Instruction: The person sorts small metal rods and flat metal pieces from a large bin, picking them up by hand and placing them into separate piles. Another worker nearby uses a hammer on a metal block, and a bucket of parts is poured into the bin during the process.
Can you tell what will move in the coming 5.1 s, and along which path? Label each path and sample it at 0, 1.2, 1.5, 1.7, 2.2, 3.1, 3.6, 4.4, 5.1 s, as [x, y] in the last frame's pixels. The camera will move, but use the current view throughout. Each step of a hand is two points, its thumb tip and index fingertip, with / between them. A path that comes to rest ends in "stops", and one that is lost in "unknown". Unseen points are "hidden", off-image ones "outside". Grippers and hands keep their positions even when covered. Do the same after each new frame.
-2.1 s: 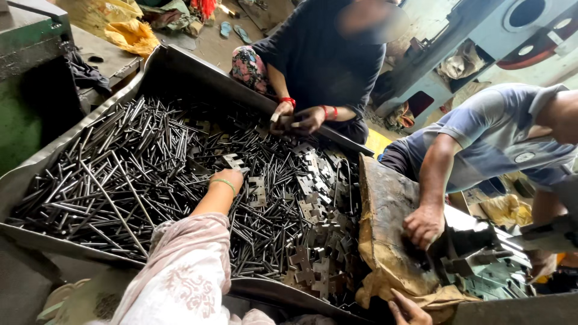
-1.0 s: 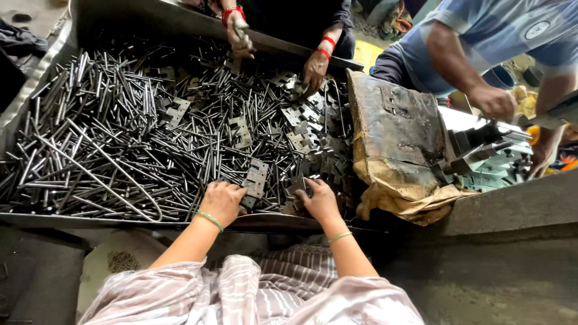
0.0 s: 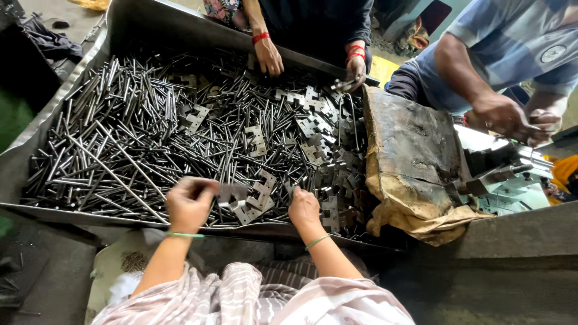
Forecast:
notched steel hinge plate: [230, 192] [276, 213] [355, 173] [432, 159] [424, 178] [424, 178] [424, 178] hidden hidden
notched steel hinge plate: [293, 190] [277, 213] [355, 173] [432, 159] [424, 178] [424, 178] [424, 178] hidden hidden
notched steel hinge plate: [263, 187] [263, 187] [267, 188] [262, 184] [262, 199] [241, 151] [219, 164] [362, 184] [418, 174]
notched steel hinge plate: hidden hidden hidden hidden hidden [347, 220] [355, 201] [362, 184] [418, 174]
notched steel hinge plate: [252, 209] [252, 209] [252, 209] [252, 209] [252, 209] [252, 209] [252, 209] [266, 199] [241, 171]
left hand: [213, 185]/[210, 182] [271, 194]/[284, 198] [279, 210]/[268, 186] [261, 215]/[256, 183] [275, 208]/[271, 175] [242, 162]/[238, 139] [232, 158]/[233, 159] [277, 214]/[275, 180] [227, 162]/[227, 153]
right hand: [298, 200]/[297, 194] [278, 226]/[278, 192] [361, 185]/[364, 172] [414, 170]/[433, 157] [330, 226]/[339, 195] [348, 215]/[354, 216] [352, 216]/[357, 205] [367, 191]/[368, 181] [331, 224]/[319, 206]

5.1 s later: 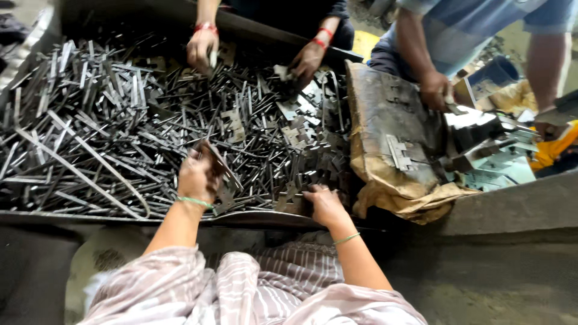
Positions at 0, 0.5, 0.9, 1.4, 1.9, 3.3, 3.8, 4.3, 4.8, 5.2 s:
notched steel hinge plate: [217, 162] [259, 195] [258, 192] [267, 202] [384, 176] [419, 163] stops
notched steel hinge plate: [309, 194] [324, 195] [337, 194] [298, 185] [384, 176] [419, 163] stops
notched steel hinge plate: hidden [213, 186] [213, 186] [213, 186] [221, 190] [215, 181] [222, 179] [247, 184] [391, 155] [390, 154]
notched steel hinge plate: hidden hidden hidden hidden hidden [319, 162] [331, 182] [251, 184] [390, 156] [390, 154]
notched steel hinge plate: [233, 125] [233, 125] [233, 125] [233, 125] [233, 125] [233, 125] [233, 125] [233, 125] [237, 126] [256, 160]
left hand: [204, 154]/[204, 144] [251, 198]/[251, 196] [251, 198]/[254, 194] [257, 178]/[274, 180] [231, 195]/[214, 161] [227, 181]/[228, 180] [219, 161]/[224, 161] [230, 166]/[254, 176] [254, 152]/[242, 136] [256, 171]/[261, 164]
right hand: [318, 210]/[305, 193] [331, 188]/[335, 180] [346, 188]/[344, 181] [302, 199]/[296, 173] [377, 167]/[380, 155] [320, 189]/[311, 174] [344, 164]/[322, 160] [260, 201]/[249, 176] [392, 162]/[400, 149] [366, 158]/[376, 142]

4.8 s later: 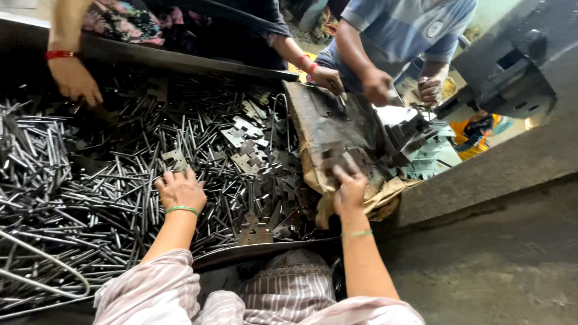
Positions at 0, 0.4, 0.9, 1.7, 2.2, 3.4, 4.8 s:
long U-shaped wire hook: [41, 266] [41, 266] [41, 266] [41, 266] [41, 266] [36, 247] [135, 178]
notched steel hinge plate: [176, 161] [202, 194] [139, 209] [201, 210] [214, 205] [366, 148] [366, 152]
notched steel hinge plate: hidden hidden [252, 230] [278, 223] [300, 215] [366, 148] [366, 152]
left hand: [201, 183]/[185, 169] [205, 204]/[209, 196] [110, 218]/[108, 219] [196, 221]/[195, 208] [207, 217]/[205, 203] [68, 243]/[2, 247] [72, 220]/[36, 212]
right hand: [337, 167]/[342, 153] [314, 167]/[319, 150] [258, 234]/[264, 221] [279, 219]/[281, 212] [307, 204]/[307, 201] [364, 163]/[366, 142] [191, 206]/[184, 194]

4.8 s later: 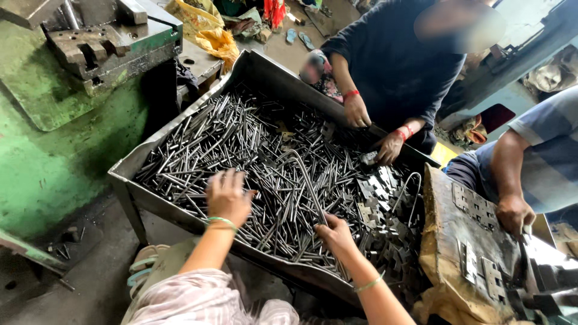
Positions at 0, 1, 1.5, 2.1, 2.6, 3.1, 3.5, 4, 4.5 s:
long U-shaped wire hook: [307, 185] [277, 154] [324, 197] [279, 150] [348, 194] [375, 250] [379, 250] [384, 255] [389, 251]
left hand: [254, 192]/[242, 176] [240, 192]/[238, 189] [245, 197]/[243, 192] [241, 198]/[240, 194] [239, 201]/[239, 193] [159, 141]/[146, 154] [129, 118]/[155, 117] [18, 63]/outside [200, 50]/[184, 58]
right hand: [317, 227]/[313, 215] [297, 184]/[298, 163] [354, 244]/[354, 212] [291, 171]/[292, 159] [375, 227]/[372, 202] [373, 283]/[392, 266] [369, 281]/[390, 264] [374, 286]/[395, 269] [374, 281]/[397, 268]

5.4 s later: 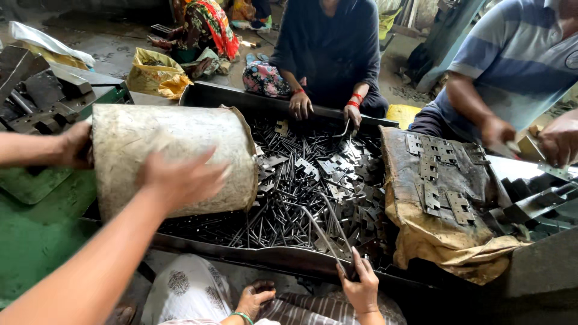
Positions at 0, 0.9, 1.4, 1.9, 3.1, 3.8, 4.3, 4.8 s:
long U-shaped wire hook: [325, 230] [329, 219] [331, 217] [332, 220] [314, 204] [316, 207] [316, 197] [241, 124]
left hand: [160, 148]/[208, 142] [176, 196]/[214, 156] [180, 155]/[204, 121] [81, 128]/[165, 131] [216, 214]/[215, 202] [220, 219]/[219, 211] [222, 221]/[222, 213] [233, 224]/[234, 212]
right hand: [341, 266]/[355, 247] [336, 256]/[352, 239] [339, 255]/[354, 237] [338, 255]/[354, 238] [320, 241]/[334, 220] [321, 242]/[331, 216] [322, 232]/[335, 210] [240, 152]/[251, 132]

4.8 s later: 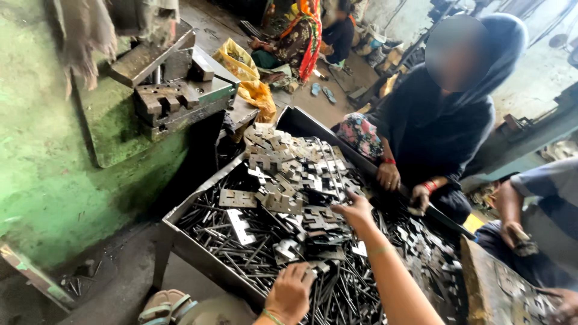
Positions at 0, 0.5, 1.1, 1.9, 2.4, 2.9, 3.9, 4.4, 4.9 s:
long U-shaped wire hook: [341, 179] [284, 144] [311, 186] [349, 233] [298, 221] [314, 277] [429, 297] [443, 284] [443, 280]
left hand: [304, 285]/[309, 272] [324, 276]/[320, 269] [315, 280]/[314, 262] [322, 302]/[311, 252] [306, 275]/[292, 244] [311, 276]/[296, 241] [308, 287]/[303, 281] [303, 290]/[299, 285] [300, 290]/[296, 284]
right hand: [331, 207]/[344, 189] [290, 168]/[301, 154] [336, 229]/[334, 202] [357, 287]/[372, 259] [313, 259]/[317, 225] outside/[338, 287] outside/[434, 324] [420, 308]/[449, 310] [432, 315]/[454, 308]

